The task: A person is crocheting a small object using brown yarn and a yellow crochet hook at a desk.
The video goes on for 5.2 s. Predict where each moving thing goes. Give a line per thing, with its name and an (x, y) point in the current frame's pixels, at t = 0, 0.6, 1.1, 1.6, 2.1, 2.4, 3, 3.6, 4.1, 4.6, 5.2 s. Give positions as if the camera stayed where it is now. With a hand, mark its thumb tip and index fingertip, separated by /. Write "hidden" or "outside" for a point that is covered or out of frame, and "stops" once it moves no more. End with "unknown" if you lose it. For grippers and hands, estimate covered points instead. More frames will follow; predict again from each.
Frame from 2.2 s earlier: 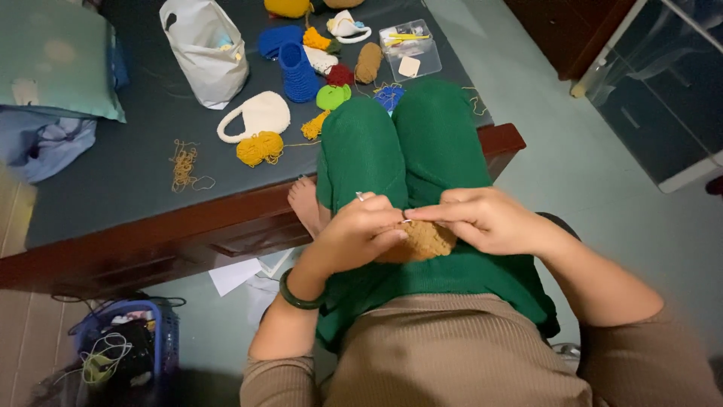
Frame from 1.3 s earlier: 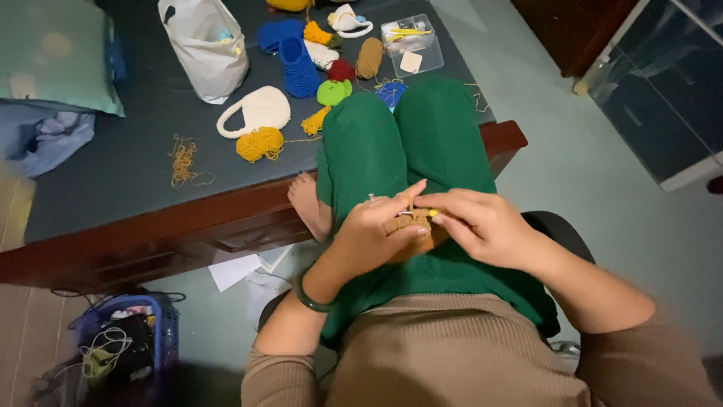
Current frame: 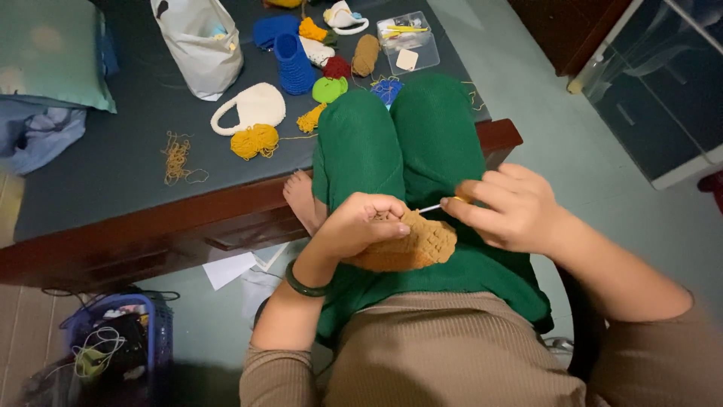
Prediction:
brown crochet piece: (411, 243) (415, 239) (420, 235) (409, 222) (415, 244) (418, 246) (423, 230) (414, 224) (421, 233) (421, 230) (409, 188)
yellow crochet hook: (454, 201) (438, 210) (432, 206) (424, 190) (451, 204) (451, 213) (436, 204) (434, 194) (456, 205) (448, 207) hidden
left hand: (407, 230)/(404, 225) (412, 230)/(413, 216) (409, 208)/(412, 186) (407, 208)/(400, 184) (405, 227)/(407, 226) (415, 226)/(415, 230) (414, 210)/(410, 180) (406, 218)/(412, 177) (398, 226)/(414, 195) (407, 220)/(416, 192) (404, 198)/(388, 153)
right hand: (461, 205)/(448, 206) (443, 211)/(415, 203) (441, 207)/(414, 198) (435, 193)/(422, 187) (460, 207)/(436, 209) (455, 207)/(435, 211) (441, 206)/(419, 196) (452, 199)/(433, 191) (467, 209)/(439, 212) (467, 225)/(443, 215) (416, 191)/(414, 183)

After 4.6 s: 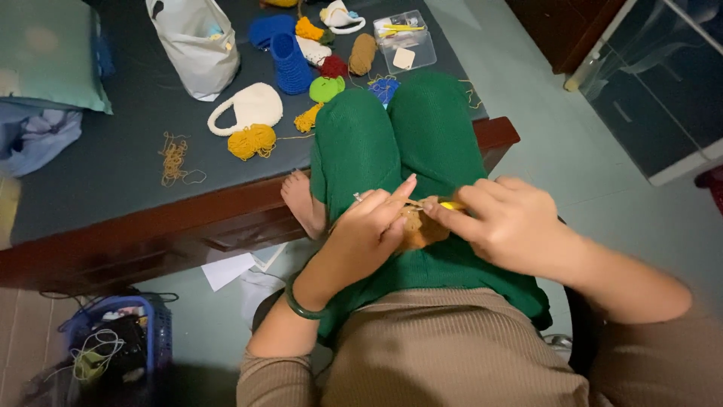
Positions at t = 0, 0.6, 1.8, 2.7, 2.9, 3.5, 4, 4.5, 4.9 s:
brown crochet piece: (420, 228) (408, 187) (420, 232) (410, 230) (406, 227) (410, 238) (417, 237) (416, 232) (423, 236)
yellow crochet hook: (447, 205) hidden hidden (416, 198) (421, 197) (444, 199) (425, 212) (429, 207) hidden
left hand: (406, 219)/(415, 190) (403, 196)/(387, 152) (405, 224)/(396, 224) (406, 210)/(401, 195) (407, 214)/(400, 202) (401, 219)/(402, 218) (401, 218)/(399, 220) (411, 218)/(412, 206) (414, 217)/(410, 221)
right hand: (467, 222)/(442, 213) (415, 189)/(412, 181) (433, 208)/(406, 203) (417, 202)/(412, 183) (419, 200)/(414, 187) (448, 200)/(434, 204) (429, 211)/(404, 202) (430, 208)/(409, 204) (467, 202)/(431, 212)

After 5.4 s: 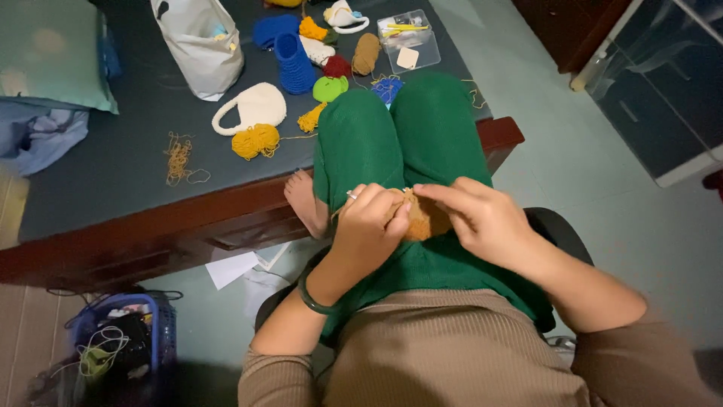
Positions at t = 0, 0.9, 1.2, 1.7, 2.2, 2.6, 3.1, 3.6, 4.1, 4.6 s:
brown crochet piece: (420, 217) (413, 229) (413, 231) (413, 231) (413, 233) (417, 233) (403, 177) (419, 229) (426, 230) (424, 236)
yellow crochet hook: hidden (447, 200) (424, 211) (435, 213) (432, 213) (453, 204) (417, 186) (453, 199) (432, 205) (425, 203)
left hand: (409, 205)/(402, 203) (405, 209)/(402, 208) (415, 221)/(406, 213) (415, 241)/(409, 217) (410, 231)/(412, 222) (410, 231)/(412, 224) (423, 204)/(410, 197) (416, 214)/(417, 204) (414, 225)/(409, 223) (413, 204)/(408, 175)
right hand: (452, 202)/(419, 191) (453, 205)/(423, 205) (436, 211)/(419, 204) (438, 214)/(410, 199) (446, 213)/(423, 215) (464, 203)/(434, 217) (426, 199)/(416, 192) (472, 199)/(436, 203) (440, 204)/(410, 194) (427, 204)/(405, 193)

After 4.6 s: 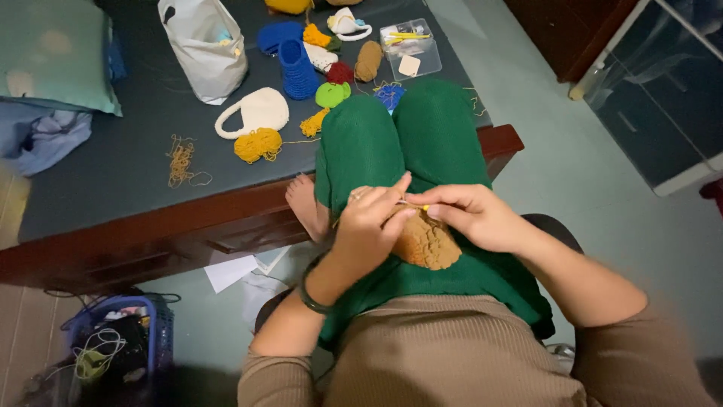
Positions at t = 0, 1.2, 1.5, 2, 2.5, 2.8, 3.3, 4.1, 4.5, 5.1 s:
brown crochet piece: (425, 240) (415, 238) (421, 236) (425, 234) (414, 228) (416, 238) (418, 247) (414, 233) (417, 244) (427, 232)
yellow crochet hook: (426, 207) (445, 207) (430, 213) (429, 205) (425, 197) (451, 198) (451, 218) (435, 201) (442, 212) (437, 202)
left hand: (414, 208)/(410, 179) (405, 216)/(408, 213) (410, 221)/(410, 202) (412, 206)/(410, 177) (415, 207)/(401, 169) (411, 219)/(411, 199) (411, 225)/(418, 212) (409, 218)/(410, 195) (407, 226)/(405, 225) (410, 212)/(420, 183)
right hand: (428, 208)/(407, 197) (455, 205)/(439, 206) (438, 215)/(414, 204) (434, 205)/(414, 193) (438, 201)/(425, 196) (455, 196)/(436, 199) (459, 216)/(443, 217) (435, 203)/(431, 194) (446, 210)/(431, 205) (459, 208)/(432, 201)

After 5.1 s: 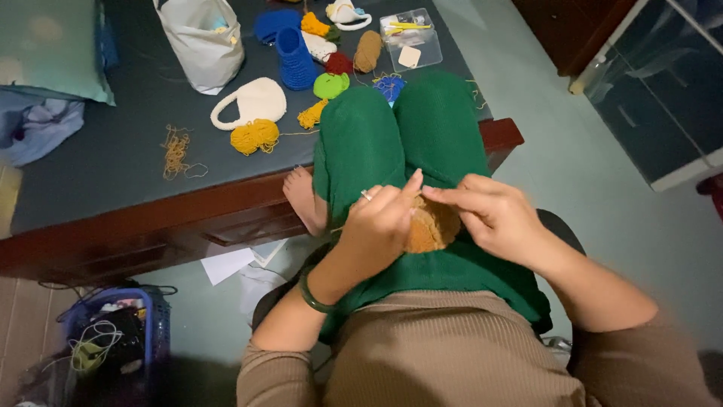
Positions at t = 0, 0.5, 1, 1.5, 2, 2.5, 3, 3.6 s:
brown crochet piece: (428, 226) (422, 215) (429, 229) (416, 197) (419, 219) (412, 220) (419, 229) (422, 233)
yellow crochet hook: (439, 196) (435, 188) (458, 199) (453, 195) (448, 192) (444, 199) (457, 203) hidden
left hand: (411, 207)/(422, 177) (405, 204)/(408, 175) (405, 212)/(419, 187) (415, 197)/(405, 166) (407, 205)/(410, 195) (398, 215)/(407, 179) (398, 212)/(409, 191) (413, 224)/(404, 227)
right hand: (461, 202)/(433, 195) (452, 191)/(435, 183) (472, 200)/(441, 202) (446, 197)/(429, 188) (461, 196)/(431, 192) (454, 210)/(422, 199) (463, 208)/(430, 206) (442, 205)/(412, 200)

